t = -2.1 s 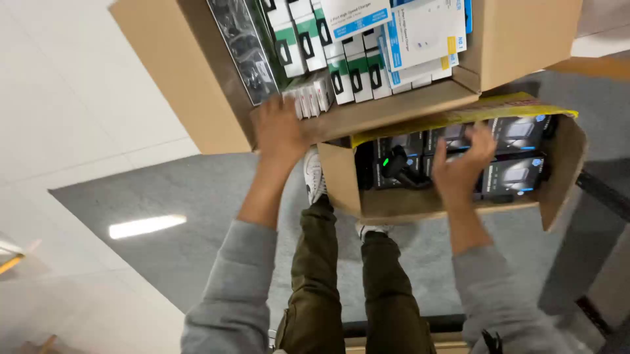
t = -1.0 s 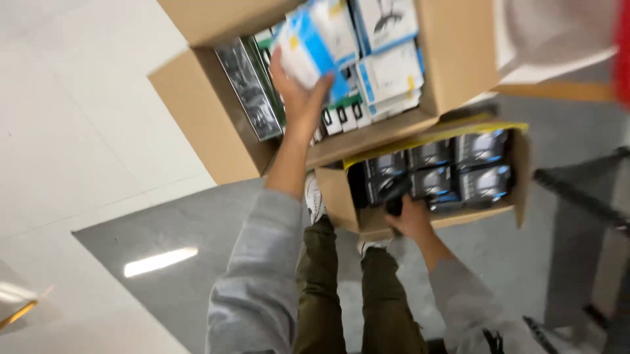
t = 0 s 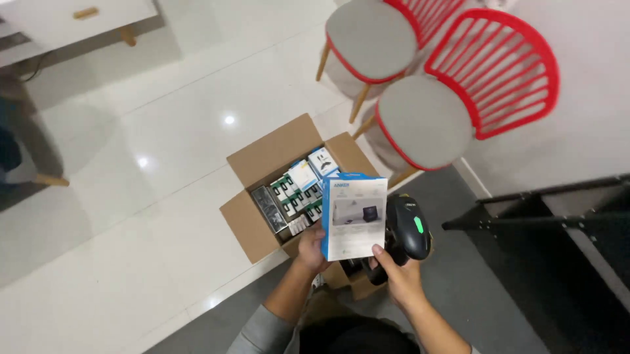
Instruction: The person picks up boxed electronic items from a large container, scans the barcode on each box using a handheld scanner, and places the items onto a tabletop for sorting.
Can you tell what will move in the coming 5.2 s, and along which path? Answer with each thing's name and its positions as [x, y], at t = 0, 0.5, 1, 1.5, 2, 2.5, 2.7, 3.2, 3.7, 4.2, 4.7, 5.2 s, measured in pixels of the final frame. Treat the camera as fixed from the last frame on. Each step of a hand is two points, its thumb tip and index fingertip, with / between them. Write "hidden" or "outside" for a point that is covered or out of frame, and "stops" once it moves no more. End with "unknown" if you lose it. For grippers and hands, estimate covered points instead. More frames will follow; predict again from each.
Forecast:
black handheld barcode scanner: [406, 232] outside outside outside outside outside outside outside outside outside outside outside
white and blue Anker charger box: [354, 216] [491, 330] outside outside outside outside outside outside outside outside outside outside
left hand: [324, 228]/[352, 209] [482, 344]/[476, 278] outside outside outside outside outside outside outside outside outside outside
right hand: [375, 244]/[379, 253] outside outside outside outside outside outside outside outside outside outside outside

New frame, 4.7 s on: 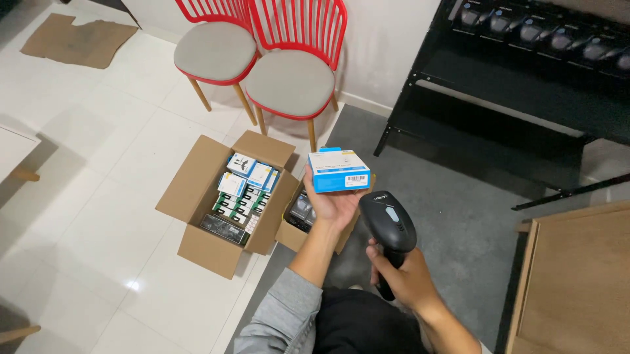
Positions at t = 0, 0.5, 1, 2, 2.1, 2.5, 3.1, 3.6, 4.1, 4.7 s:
black handheld barcode scanner: [389, 230] [409, 234] [476, 283] outside outside outside outside outside outside outside
white and blue Anker charger box: [339, 170] [355, 177] [462, 214] outside outside outside outside outside outside outside
left hand: [307, 165]/[345, 152] [329, 175]/[354, 160] [432, 204]/[447, 196] outside outside outside outside outside outside outside
right hand: [370, 250]/[367, 250] [390, 249]/[394, 267] [460, 290]/[474, 278] outside outside outside outside outside outside outside

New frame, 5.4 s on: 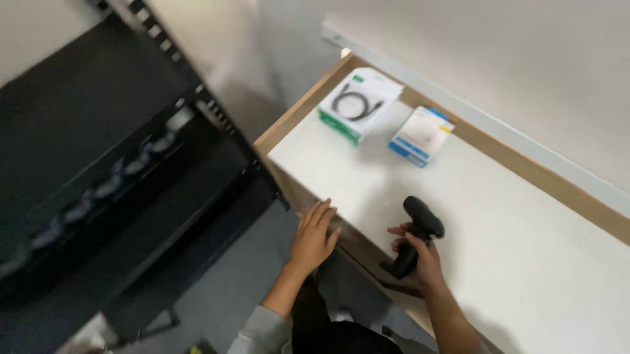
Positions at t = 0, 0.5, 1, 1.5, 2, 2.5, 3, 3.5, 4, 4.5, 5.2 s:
black handheld barcode scanner: [417, 230] [339, 266] outside outside outside outside outside outside outside outside outside
left hand: [340, 230]/[336, 209] outside outside outside outside outside outside outside outside outside outside
right hand: [407, 234]/[402, 229] [329, 280]/[329, 273] outside outside outside outside outside outside outside outside outside

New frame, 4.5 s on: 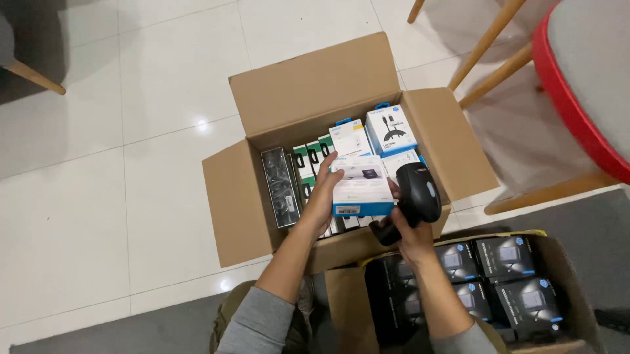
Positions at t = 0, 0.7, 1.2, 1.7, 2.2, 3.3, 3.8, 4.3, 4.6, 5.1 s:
black handheld barcode scanner: [415, 200] [425, 165] [351, 156] [376, 214] [364, 225] [352, 226] [355, 227] [369, 209] [347, 177] [337, 189]
white and blue Anker charger box: [360, 185] [370, 179] [332, 185] [305, 147] [306, 148] [307, 148] [308, 148] [305, 147] [305, 144] [291, 145]
left hand: [348, 168]/[338, 146] [352, 179]/[358, 165] [320, 161]/[353, 160] [265, 153]/[309, 130] [263, 159]/[306, 132] [265, 158]/[310, 133] [266, 158]/[310, 133] [265, 154]/[306, 130] [263, 150]/[299, 133] [246, 146]/[284, 129]
right hand: [396, 205]/[396, 197] [408, 165]/[404, 163] [338, 200]/[350, 165] [362, 236]/[360, 221] [348, 249]/[343, 252] [337, 252]/[334, 259] [339, 251]/[336, 249] [351, 233]/[350, 242] [349, 190]/[353, 176] [343, 198]/[341, 183]

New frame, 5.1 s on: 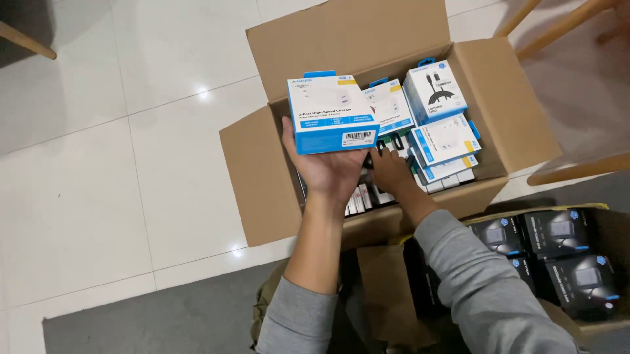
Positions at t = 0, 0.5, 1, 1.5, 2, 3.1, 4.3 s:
black handheld barcode scanner: [368, 162] [385, 156] stops
white and blue Anker charger box: [332, 113] [351, 103] [440, 94] hidden hidden hidden hidden
left hand: [284, 116]/[329, 93] [304, 110]/[351, 92] [402, 116]/[391, 103] unknown
right hand: [375, 172]/[373, 155] [409, 147]/[416, 130] [425, 154]/[443, 134] unknown

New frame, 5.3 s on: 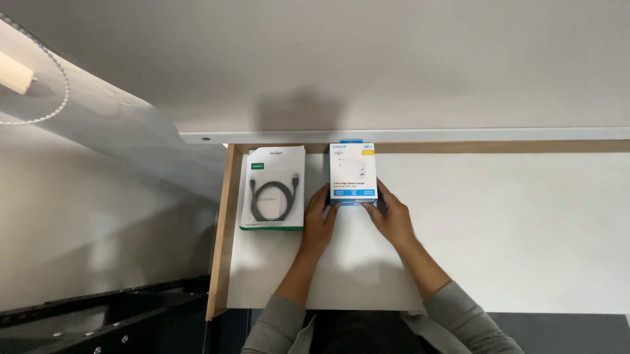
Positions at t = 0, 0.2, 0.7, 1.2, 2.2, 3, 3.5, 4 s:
white and blue Anker charger box: [352, 171] [345, 174] [340, 171] hidden hidden hidden hidden hidden
left hand: [338, 204]/[329, 184] [332, 207]/[321, 187] [326, 256]/[312, 237] outside outside outside outside outside
right hand: [364, 207]/[378, 180] [358, 209]/[374, 180] [364, 278]/[361, 255] [358, 340]/[353, 338] outside outside outside outside

